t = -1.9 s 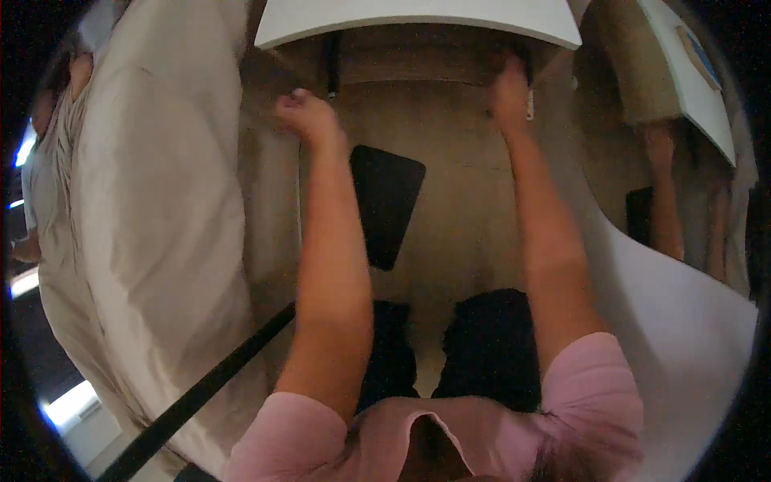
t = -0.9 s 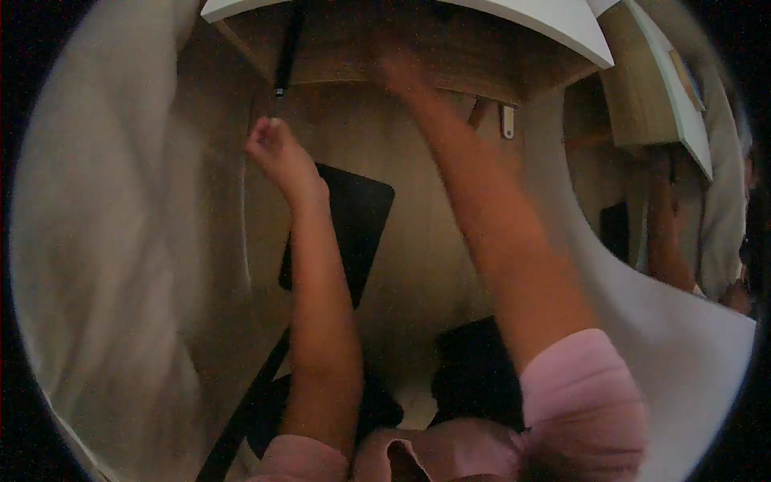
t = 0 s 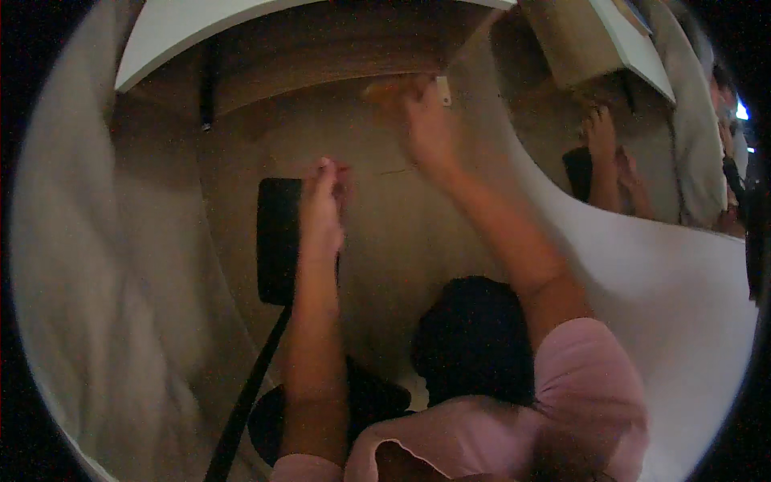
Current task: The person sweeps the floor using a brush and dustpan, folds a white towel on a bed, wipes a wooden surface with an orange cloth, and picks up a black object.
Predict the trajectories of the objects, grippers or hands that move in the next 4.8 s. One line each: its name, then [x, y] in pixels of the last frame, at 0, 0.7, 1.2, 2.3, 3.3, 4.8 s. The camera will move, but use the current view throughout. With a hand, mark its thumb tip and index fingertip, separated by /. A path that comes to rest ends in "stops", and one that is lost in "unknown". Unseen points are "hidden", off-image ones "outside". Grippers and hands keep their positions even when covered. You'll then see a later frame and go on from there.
orange cloth: [385, 96] [442, 280] [471, 353] hidden [382, 268] [325, 256]
white pet brush: [443, 90] [494, 80] [680, 49] [467, 197] [506, 196] [506, 196]
black stand with flat base and long arm: [284, 241] [284, 241] [284, 241] [284, 241] [284, 241] [362, 326]
left hand: [329, 161]/[335, 159] [414, 245]/[432, 250] [439, 310]/[459, 300] [409, 277]/[413, 278] [379, 399]/[346, 388] outside/[339, 473]
right hand: [393, 117]/[393, 99] [493, 99]/[503, 92] [692, 145]/[662, 113] [493, 240]/[494, 214] [390, 292]/[369, 268] [348, 262]/[334, 252]

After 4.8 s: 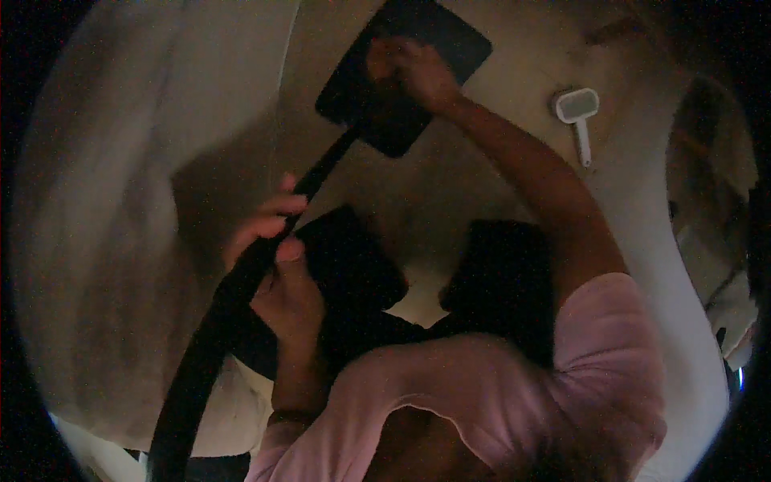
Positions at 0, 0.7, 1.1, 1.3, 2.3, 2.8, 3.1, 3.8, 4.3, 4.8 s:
orange cloth: [382, 60] [448, 169] [429, 179] [476, 184] hidden hidden hidden outside outside outside
white pet brush: [578, 117] [578, 117] [578, 117] [578, 117] hidden hidden hidden hidden outside outside
black stand with flat base and long arm: [398, 84] [473, 75] [673, 119] stops
left hand: [296, 243]/[276, 219] [286, 230]/[269, 199] [450, 168]/[424, 136] [490, 157]/[482, 142] unknown
right hand: [400, 75]/[391, 62] [435, 148]/[422, 144] [443, 181]/[428, 166] [494, 179]/[474, 155] [704, 341]/[704, 307] unknown

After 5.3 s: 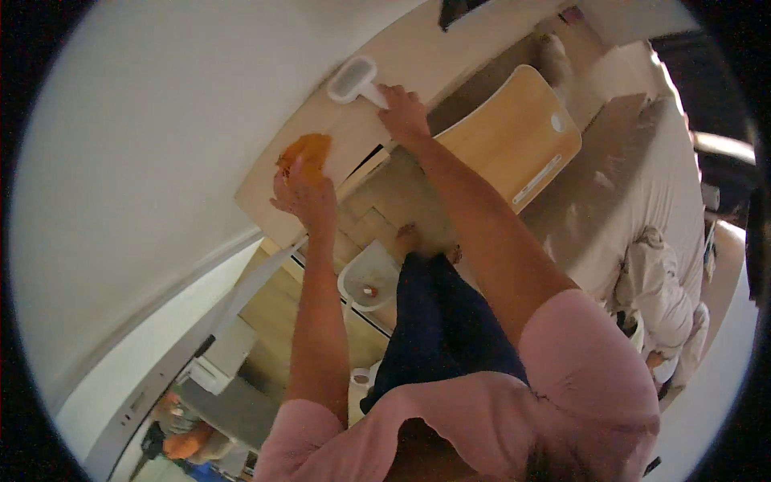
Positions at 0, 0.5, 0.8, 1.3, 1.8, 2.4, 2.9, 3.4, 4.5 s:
white pet brush: [358, 82] [582, 172] hidden hidden hidden hidden hidden hidden hidden
broom with white handle and black head: [306, 202] [306, 202] [306, 202] [306, 202] [306, 202] [269, 209] [369, 238] [435, 356] [501, 415]
left hand: [325, 179]/[303, 161] [601, 250]/[604, 243] [603, 372]/[606, 375] [532, 382]/[528, 384] [353, 388]/[339, 403] [345, 365]/[335, 383] [491, 423]/[492, 424] [575, 444]/[576, 441] [542, 446]/[541, 444]
right hand: [379, 115]/[382, 88] [537, 275]/[536, 268] [538, 373]/[516, 371] [400, 326]/[395, 324] [245, 284]/[253, 289] [238, 301]/[247, 305] [353, 342]/[351, 335] [472, 429]/[465, 427] [519, 448]/[516, 448]

